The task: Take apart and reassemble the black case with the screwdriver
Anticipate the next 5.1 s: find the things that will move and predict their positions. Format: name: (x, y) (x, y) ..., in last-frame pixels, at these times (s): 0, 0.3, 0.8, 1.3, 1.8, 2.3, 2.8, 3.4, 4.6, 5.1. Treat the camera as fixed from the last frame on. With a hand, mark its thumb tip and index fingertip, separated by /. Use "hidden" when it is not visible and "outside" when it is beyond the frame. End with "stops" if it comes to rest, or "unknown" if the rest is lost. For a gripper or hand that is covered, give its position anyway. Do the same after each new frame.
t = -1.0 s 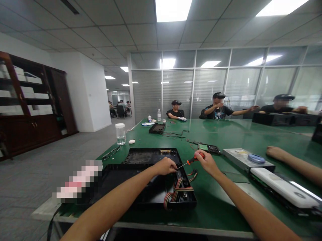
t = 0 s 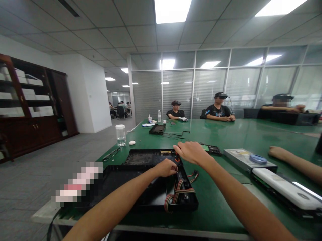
orange-handled screwdriver: (178, 159) (180, 159) (180, 160) (180, 160) (180, 160) (184, 162) (193, 156) (200, 162) (180, 174) (192, 165)
black case half with ribbon cables: (147, 188) (147, 188) (147, 188) (147, 188) (147, 188) (147, 188) (147, 188) (147, 188) (148, 172) (147, 156)
black case half with small yellow circuit board: (151, 159) (151, 159) (151, 159) (151, 159) (151, 159) (151, 159) (151, 159) (151, 159) (153, 151) (151, 181)
left hand: (176, 173)/(177, 174) (176, 173)/(177, 174) (176, 173)/(177, 174) (176, 173)/(177, 174) (176, 173)/(177, 174) (174, 173)/(177, 173) (175, 173)/(177, 173) (158, 181)/(157, 179) (156, 164)/(156, 161) (154, 204)/(155, 204)
right hand: (175, 147)/(182, 149) (176, 148)/(182, 149) (177, 151)/(183, 150) (177, 153)/(183, 151) (177, 154)/(183, 152) (185, 154)/(188, 158) (200, 152)/(201, 158) (190, 164)/(194, 167) (182, 176)/(180, 173) (195, 165)/(188, 161)

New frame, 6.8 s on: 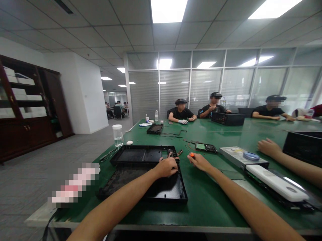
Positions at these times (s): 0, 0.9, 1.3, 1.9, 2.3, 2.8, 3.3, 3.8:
orange-handled screwdriver: (192, 155) (187, 160) (187, 160) (181, 156) (180, 156) (179, 156) (180, 158) (200, 142)
right hand: (188, 157)/(191, 161) (193, 149)/(192, 151) (191, 151)/(191, 153) (178, 146)/(186, 148) (177, 144)/(181, 145) (176, 147)/(181, 147) (175, 148)/(183, 151) (206, 145)/(204, 149)

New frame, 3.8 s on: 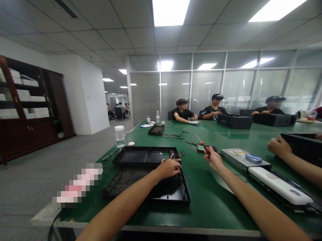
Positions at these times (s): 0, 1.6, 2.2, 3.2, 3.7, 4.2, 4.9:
orange-handled screwdriver: (203, 143) (194, 159) (191, 162) (186, 166) (186, 165) (190, 161) (191, 159)
black case half with ribbon cables: (147, 157) (147, 177) (152, 185) (151, 190) stops
black case half with small yellow circuit board: (148, 183) (157, 153) (154, 160) stops
left hand: (180, 173)/(182, 171) (161, 200)/(164, 195) (163, 177)/(162, 172) (168, 179)/(165, 177) (169, 172)/(169, 173) (178, 173)/(181, 174) (177, 175)/(180, 174)
right hand: (209, 147)/(207, 150) (188, 164)/(184, 159) (191, 164)/(192, 165) (186, 172)/(191, 177) (184, 171)/(190, 179) (185, 163)/(192, 174) (198, 152)/(198, 156)

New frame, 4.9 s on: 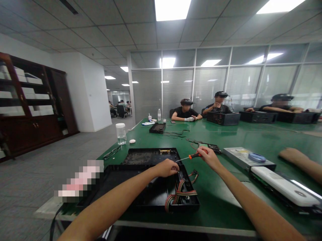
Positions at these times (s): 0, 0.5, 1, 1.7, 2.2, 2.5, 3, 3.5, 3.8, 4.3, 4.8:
orange-handled screwdriver: (191, 157) (191, 162) (191, 163) (184, 161) (178, 158) (180, 157) (179, 159) (178, 159) (177, 159) (179, 160) (197, 146)
right hand: (198, 150)/(198, 154) (197, 156)/(197, 159) (197, 157)/(196, 160) (186, 155)/(187, 156) (175, 150)/(177, 149) (177, 146)/(181, 147) (175, 146)/(182, 148) (175, 146)/(181, 148) (175, 146)/(179, 148) (178, 148)/(185, 153) (206, 147)/(204, 152)

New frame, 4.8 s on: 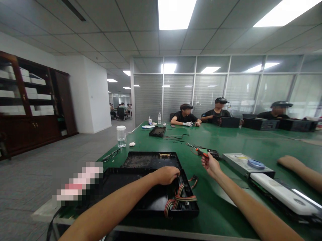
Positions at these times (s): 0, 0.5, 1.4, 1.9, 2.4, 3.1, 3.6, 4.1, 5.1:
orange-handled screwdriver: (198, 150) (210, 154) (192, 227) (185, 200) (184, 183) (183, 168) (182, 169) (188, 164) (188, 164)
black case half with ribbon cables: (147, 191) (147, 191) (148, 196) (148, 182) (147, 171) (146, 158) stops
black case half with small yellow circuit board: (151, 160) (151, 160) (152, 161) (154, 151) (151, 170) (152, 186) stops
left hand: (177, 177)/(180, 177) (157, 182)/(156, 181) (155, 170)/(157, 169) (161, 160)/(161, 158) (163, 187)/(160, 185) (163, 172)/(160, 165) (163, 173)/(162, 166) (174, 176)/(173, 177) (177, 181)/(177, 181)
right hand: (207, 152)/(205, 156) (201, 153)/(204, 158) (204, 225)/(191, 212) (192, 202)/(188, 196) unknown

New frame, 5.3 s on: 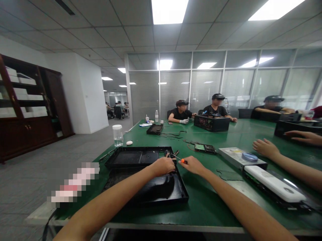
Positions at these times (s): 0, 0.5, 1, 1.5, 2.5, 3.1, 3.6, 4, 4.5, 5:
orange-handled screwdriver: (183, 161) (184, 159) (183, 159) (187, 153) (184, 160) (183, 161) (182, 161) (183, 160) (184, 160) (192, 151)
right hand: (180, 162)/(185, 168) (181, 161)/(186, 166) (181, 161)/(186, 166) (192, 147)/(192, 149) (188, 151)/(188, 153) (186, 153)/(186, 153) (187, 152)/(187, 154) (187, 153)/(187, 154) (187, 151)/(189, 156) (200, 143)/(197, 147)

